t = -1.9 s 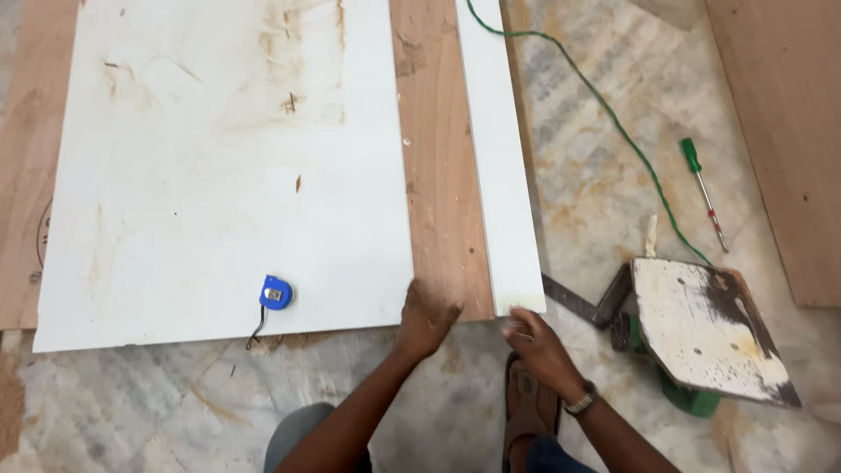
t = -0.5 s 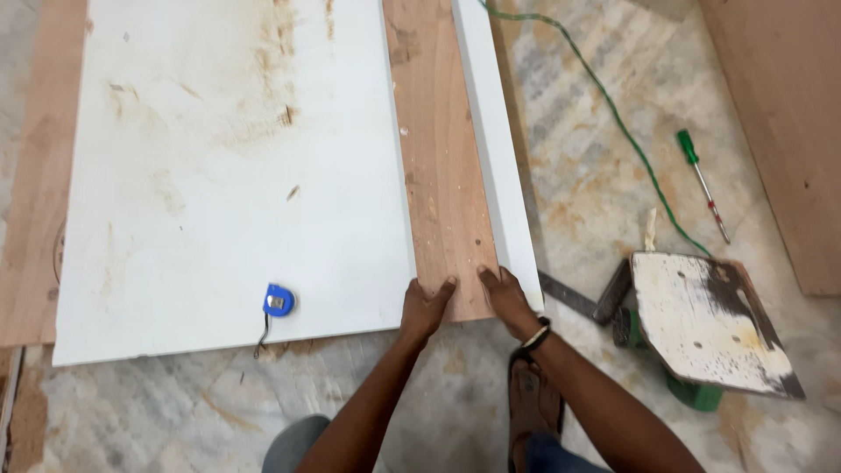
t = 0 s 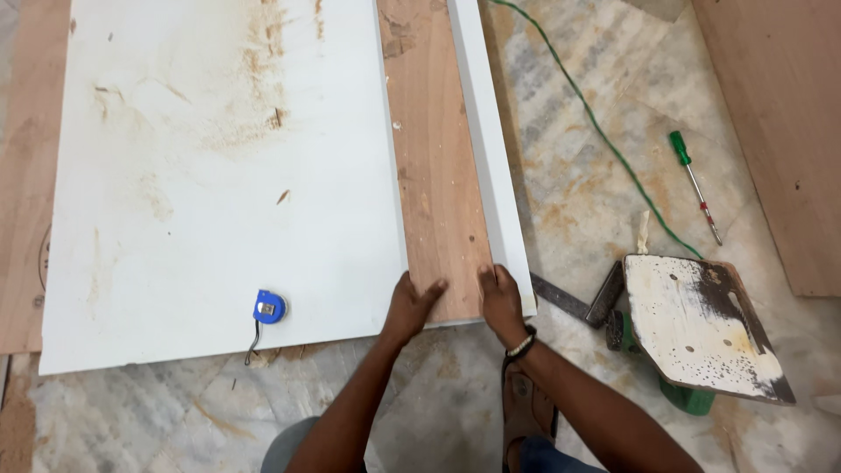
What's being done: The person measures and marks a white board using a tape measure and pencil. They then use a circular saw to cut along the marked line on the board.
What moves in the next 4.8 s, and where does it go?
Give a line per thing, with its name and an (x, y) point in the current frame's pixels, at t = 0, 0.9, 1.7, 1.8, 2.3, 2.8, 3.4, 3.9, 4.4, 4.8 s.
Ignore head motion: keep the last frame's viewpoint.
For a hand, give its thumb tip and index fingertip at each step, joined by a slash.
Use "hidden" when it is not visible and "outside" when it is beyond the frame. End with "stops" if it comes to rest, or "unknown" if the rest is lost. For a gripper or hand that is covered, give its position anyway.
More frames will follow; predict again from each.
long brown plywood strip: (435, 160) (434, 204) (445, 240) (444, 242) (443, 236) (446, 237) (445, 236) (444, 225) (443, 232) (444, 233)
left hand: (445, 280)/(427, 277) (438, 306)/(390, 278) (460, 321)/(426, 298) (462, 330)/(426, 297) (445, 337)/(429, 304) (446, 334)/(426, 309) (446, 337)/(423, 306) (440, 338)/(412, 299) (444, 338)/(418, 303) (446, 337)/(422, 302)
right hand: (484, 267)/(486, 288) (504, 315)/(518, 294) (490, 334)/(498, 314) (493, 329)/(496, 325) (491, 319)/(484, 331) (494, 318)/(486, 330) (495, 320)/(486, 332) (495, 320)/(487, 334) (495, 321)/(487, 331) (496, 320)/(487, 327)

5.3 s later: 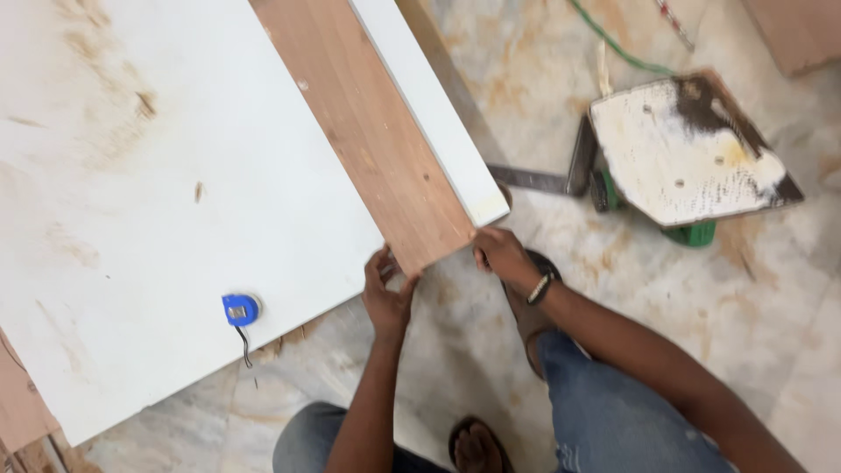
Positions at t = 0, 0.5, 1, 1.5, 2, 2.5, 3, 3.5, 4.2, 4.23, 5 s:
long brown plywood strip: (368, 131) (354, 111) (352, 109) (352, 106) (353, 107) (352, 100) (350, 102) (374, 153) (362, 143) (362, 144) (360, 109)
left hand: (422, 271)/(382, 246) (425, 272)/(382, 243) (434, 278)/(367, 217) (435, 278)/(368, 218) (434, 278)/(371, 219) (432, 274)/(370, 216) (434, 277)/(369, 217) (433, 274)/(373, 223) (428, 272)/(374, 220) (428, 272)/(374, 221) (411, 251)/(354, 211)
right hand: (475, 233)/(476, 250) (472, 234)/(468, 249) (470, 235)/(469, 254) (471, 235)/(468, 252) (471, 234)/(468, 252) (470, 232)/(465, 247) (472, 233)/(468, 252) (474, 242)/(472, 253) (470, 237)/(469, 256) (470, 237)/(469, 256) (551, 251)/(541, 249)

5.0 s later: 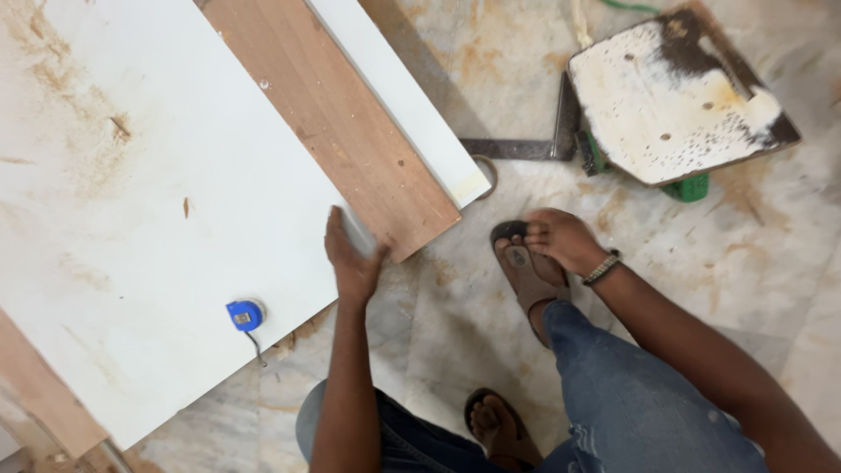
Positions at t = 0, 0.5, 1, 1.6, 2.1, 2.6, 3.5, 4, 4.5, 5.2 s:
green circular saw with wooden base: (675, 102) (675, 102) (655, 88) (627, 45) (432, 52) (401, 161) (415, 161) (392, 147) (396, 144) (650, 90)
left hand: (394, 238)/(332, 206) (367, 133)/(315, 134) (368, 133)/(315, 131) (373, 138)/(318, 135) (374, 142)/(322, 138) stops
right hand: (542, 218)/(531, 217) (697, 161)/(659, 168) (694, 152)/(675, 145) (746, 97)/(732, 85) (702, 20)/(639, 100) (591, 224)/(560, 246) (571, 227)/(549, 252) (552, 210)/(535, 241) (556, 206)/(539, 237) (830, 121)/(798, 140)

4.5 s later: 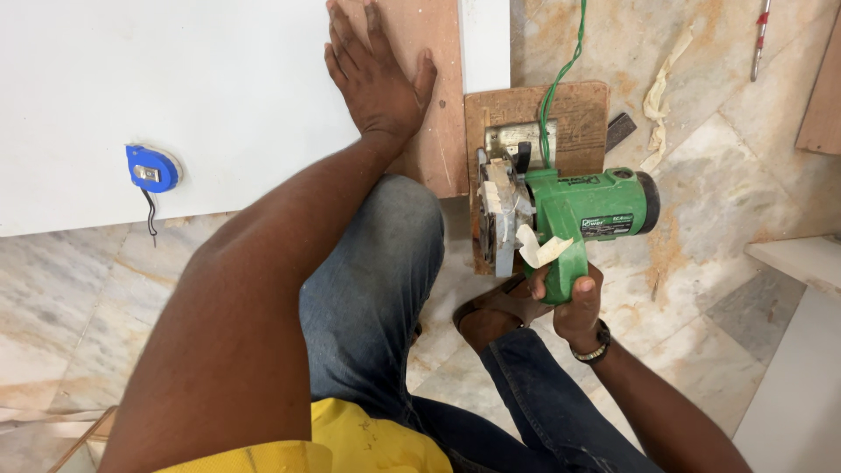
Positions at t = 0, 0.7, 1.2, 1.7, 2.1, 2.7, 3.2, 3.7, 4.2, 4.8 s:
green circular saw with wooden base: (555, 197) (714, 207) (707, 250) (715, 247) stops
blue tape measure: (154, 169) (154, 169) (154, 169) (163, 156) (523, 201) (571, 275) (578, 203) (573, 185) stops
left hand: (425, 58)/(364, 8) (426, 61)/(368, 14) (243, 133)/(175, 118) (192, 150)/(148, 139) (521, 225)/(520, 189) (536, 246)/(522, 237) (497, 207)/(498, 213) (487, 191)/(494, 203) (483, 189)/(492, 202) (490, 76)/(463, 45)
right hand: (595, 286)/(542, 284) (777, 294)/(752, 297) (689, 288)/(672, 278) (693, 307)/(674, 300) (782, 326)/(762, 305) (572, 283)/(563, 259) (566, 206)/(577, 202) (560, 190)/(570, 184) (558, 187)/(564, 181) (550, 182)/(556, 180)

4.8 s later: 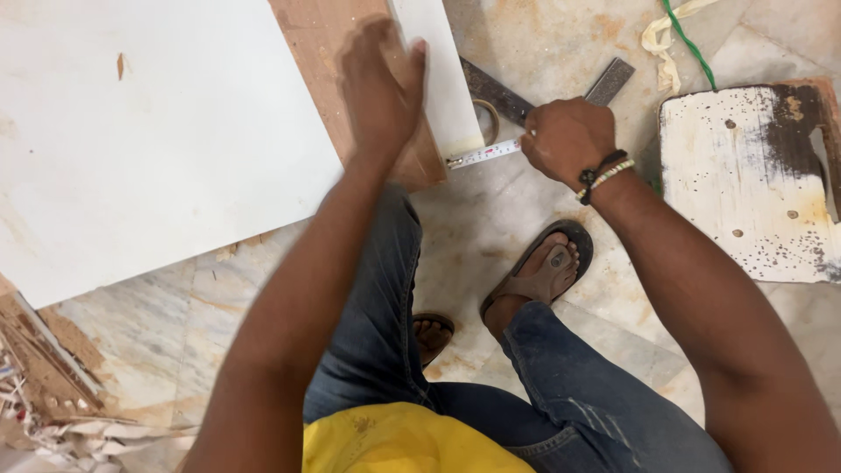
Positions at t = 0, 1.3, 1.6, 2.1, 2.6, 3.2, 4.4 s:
blue tape measure: (539, 137) (642, 144) outside hidden hidden hidden hidden
left hand: (419, 49)/(387, 27) (386, 26)/outside (632, 163)/(639, 183) unknown
right hand: (522, 141)/(533, 139) (617, 145)/(620, 161) outside/(834, 383) unknown

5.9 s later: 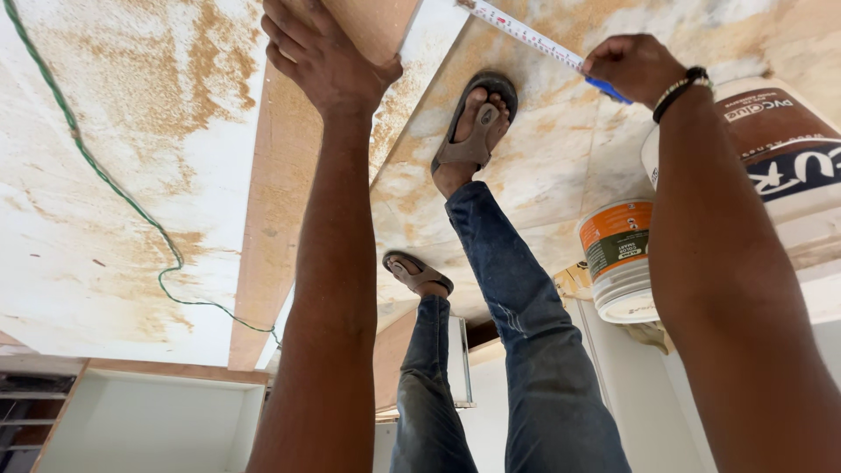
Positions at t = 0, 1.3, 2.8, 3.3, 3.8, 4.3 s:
long brown plywood strip: (292, 145) (226, 174) stops
blue tape measure: (610, 84) outside outside outside outside outside
left hand: (393, 55)/outside outside/(375, 437) outside outside outside outside
right hand: (587, 66)/(587, 74) outside outside outside outside outside

